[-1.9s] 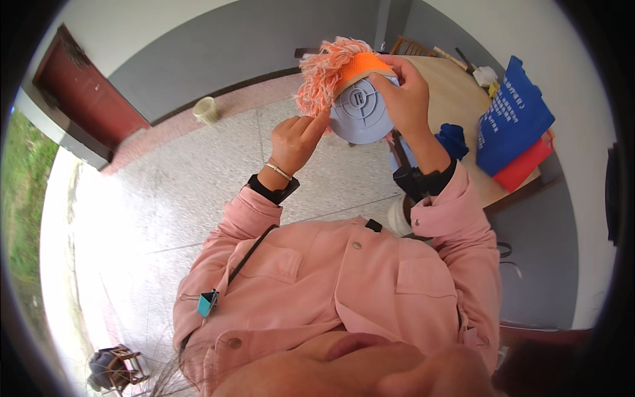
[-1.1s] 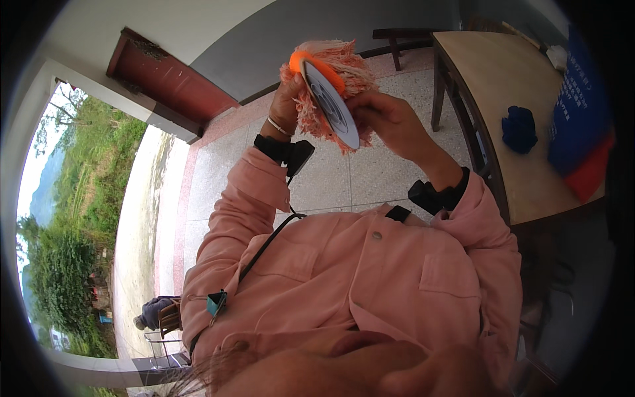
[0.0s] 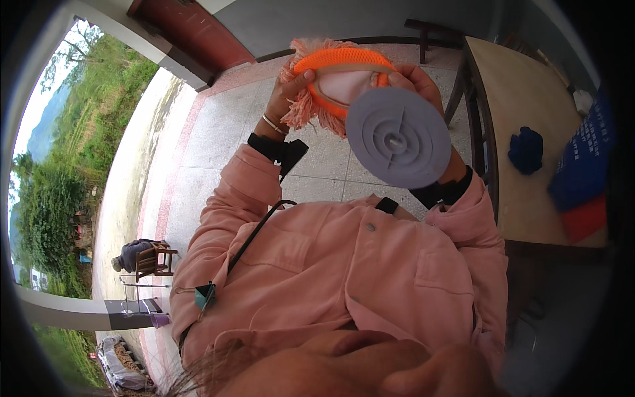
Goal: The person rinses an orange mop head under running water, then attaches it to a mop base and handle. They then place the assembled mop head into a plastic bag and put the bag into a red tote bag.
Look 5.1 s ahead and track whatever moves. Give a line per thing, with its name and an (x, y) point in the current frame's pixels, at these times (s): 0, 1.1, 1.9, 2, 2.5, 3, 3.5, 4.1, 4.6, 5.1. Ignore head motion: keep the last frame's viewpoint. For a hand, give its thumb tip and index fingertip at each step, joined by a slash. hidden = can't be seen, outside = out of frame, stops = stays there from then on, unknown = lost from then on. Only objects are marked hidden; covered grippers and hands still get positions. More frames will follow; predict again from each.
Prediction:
orange and white fringed mop head: (337, 79) (391, 112) (421, 102) (416, 94) (411, 47) (434, 57) (451, 68) (450, 97) (455, 104) (449, 94)
gray round mop base with metal handle: (397, 138) (406, 187) (401, 157) (394, 144) (421, 110) (428, 102) (433, 98) (422, 120) (425, 127) (432, 129)
left hand: (312, 72)/(321, 58) (363, 144)/(362, 130) (382, 118)/(373, 107) (380, 100)/(372, 93) (399, 67)/(392, 60) (402, 64)/(397, 57) (415, 56)/(410, 49) (425, 86)/(423, 78) (428, 79)/(426, 69) (420, 88)/(419, 83)
right hand: (393, 75)/(386, 73) (434, 143)/(434, 135) (459, 154)/(467, 145) (456, 152)/(465, 143) (432, 67)/(436, 55) (480, 86)/(482, 72) (467, 106)/(475, 112) (470, 90)/(487, 78) (449, 104)/(456, 104) (450, 100)/(462, 104)

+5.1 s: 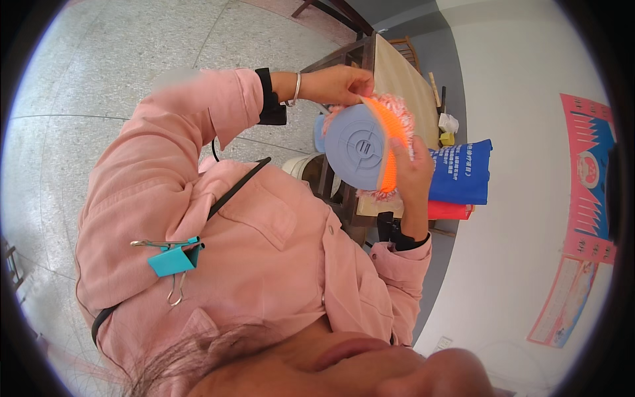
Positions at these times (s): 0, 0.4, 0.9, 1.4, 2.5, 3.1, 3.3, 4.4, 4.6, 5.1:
orange and white fringed mop head: (393, 129) (436, 121) (419, 146) (422, 160) (470, 121) (471, 94) (470, 95) (464, 82) (465, 72) (461, 55)
gray round mop base with metal handle: (360, 147) (401, 138) (453, 142) (457, 147) (434, 130) (432, 93) (430, 91) (422, 83) (426, 80) (436, 81)
left hand: (362, 102)/(362, 95) (391, 87)/(393, 83) (441, 80)/(446, 88) (425, 113)/(428, 108) (405, 102)/(397, 104) (408, 57)/(407, 70) (406, 56)/(405, 71) (399, 45)/(406, 57) (398, 40)/(407, 51) (400, 52)/(409, 66)
right hand: (397, 140)/(400, 143) (446, 129)/(438, 119) (488, 140)/(463, 126) (491, 145)/(466, 131) (491, 144)/(495, 132) (435, 111)/(434, 103) (450, 103)/(454, 96) (411, 121)/(420, 107) (407, 113)/(411, 106) (448, 117)/(435, 112)

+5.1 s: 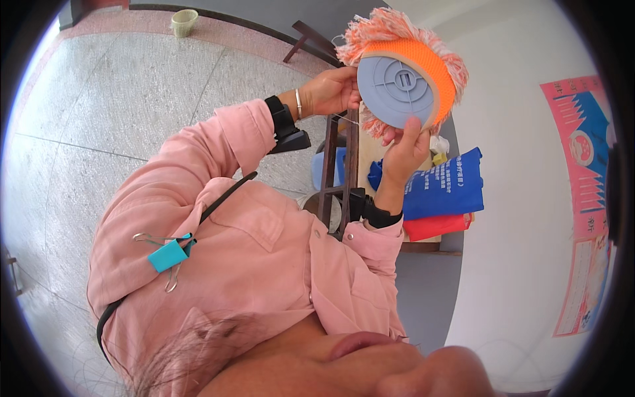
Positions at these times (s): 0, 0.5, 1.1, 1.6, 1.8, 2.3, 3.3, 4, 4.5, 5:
orange and white fringed mop head: (417, 58) (408, 52) (381, 53) outside outside outside (281, 6) outside outside outside
gray round mop base with metal handle: (399, 87) (397, 90) (388, 93) (405, 37) (380, 34) (353, 20) (307, 29) (333, 6) (383, 2) outside
left hand: (363, 69)/(373, 80) (380, 75)/(384, 68) (351, 101)/(358, 89) (356, 61)/(364, 61) (342, 61)/(346, 61) (319, 50)/(311, 57) (267, 58)/(264, 71) (298, 28)/(301, 26) (338, 5)/outside outside
right hand: (416, 117)/(404, 116) (413, 118)/(404, 120) (414, 104)/(408, 106) (441, 49)/(432, 63) (421, 43)/(414, 62) (383, 31)/(379, 38) (329, 55)/(331, 57) (343, 51)/(331, 47) (347, 58)/(332, 64) (368, 51)/(347, 62)

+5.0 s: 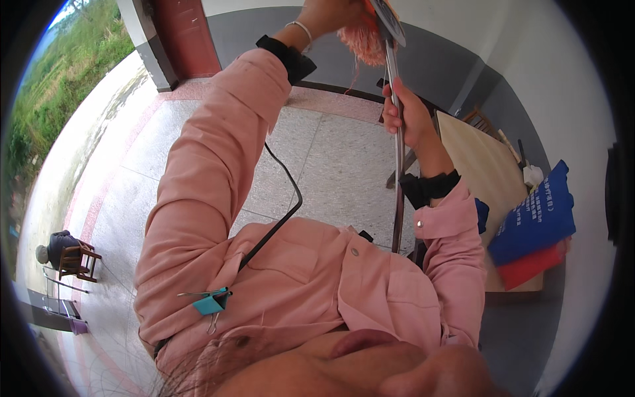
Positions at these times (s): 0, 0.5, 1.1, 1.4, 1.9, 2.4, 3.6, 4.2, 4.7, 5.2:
orange and white fringed mop head: (364, 32) (326, 59) (373, 57) (361, 63) (277, 94) (239, 72) (215, 119) (191, 98) (191, 94) (203, 111)
gray round mop base with metal handle: (389, 22) (377, 57) (347, 99) (353, 109) (312, 103) (214, 98) (242, 152) (228, 144) (229, 110) (246, 139)
left hand: (357, 0)/outside (336, 22)/(334, 19) (349, 34)/(345, 34) (342, 47)/(338, 47) (274, 55)/(270, 60) (215, 83)/(219, 75) (204, 115)/(211, 121) (184, 106)/(191, 108) (177, 101)/(186, 101) (199, 120)/(208, 121)
right hand: (396, 82)/(385, 98) (379, 127)/(371, 133) (351, 156)/(351, 158) (369, 128)/(348, 144) (328, 120)/(308, 131) (235, 104)/(224, 115) (233, 126)/(229, 133) (227, 129)/(223, 135) (222, 101)/(215, 110) (216, 122)/(217, 114)

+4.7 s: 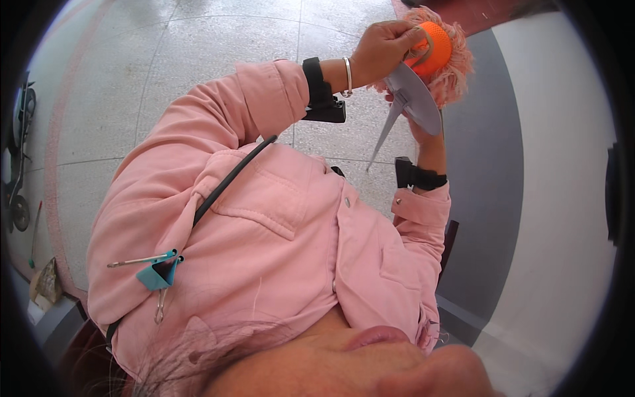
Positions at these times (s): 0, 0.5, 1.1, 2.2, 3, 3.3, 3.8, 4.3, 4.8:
orange and white fringed mop head: (433, 55) (412, 75) (365, 124) (368, 165) (440, 130) (441, 123) (432, 131) (425, 134) (422, 126)
gray round mop base with metal handle: (413, 97) (382, 139) (329, 168) (334, 170) (415, 126) (423, 122) (440, 125) (435, 123) (433, 125)
left hand: (420, 37)/(420, 47) (401, 77)/(400, 87) (350, 131)/(351, 136) (348, 138)/(352, 132) (413, 101)/(411, 99) (425, 94)/(422, 94) (432, 96)/(432, 100) (437, 99)/(428, 108) (420, 102)/(414, 101)
right hand: (423, 88)/(409, 78) (398, 93)/(409, 91) (357, 146)/(358, 142) (348, 207)/(347, 204) (436, 156)/(440, 158) (436, 145)/(444, 138) (446, 132)/(452, 136) (445, 138)/(454, 143) (445, 151)/(459, 121)

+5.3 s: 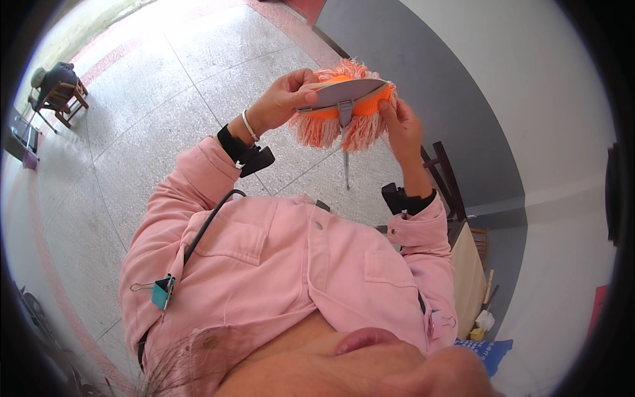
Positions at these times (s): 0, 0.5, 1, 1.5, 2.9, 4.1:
orange and white fringed mop head: (347, 103) (352, 118) (327, 104) (305, 96) (293, 102) (277, 100)
gray round mop base with metal handle: (343, 95) (357, 126) (327, 147) (316, 132) (299, 101) (303, 119)
left hand: (315, 95)/(311, 92) (325, 157)/(319, 134) (296, 171)/(283, 142) (292, 163)/(266, 147) (273, 131)/(258, 130) (278, 159)/(274, 157)
right hand: (385, 104)/(387, 96) (403, 92)/(391, 84) (375, 87)/(346, 77) (345, 107)/(373, 55) (314, 104)/(308, 108) (364, 81)/(362, 70)

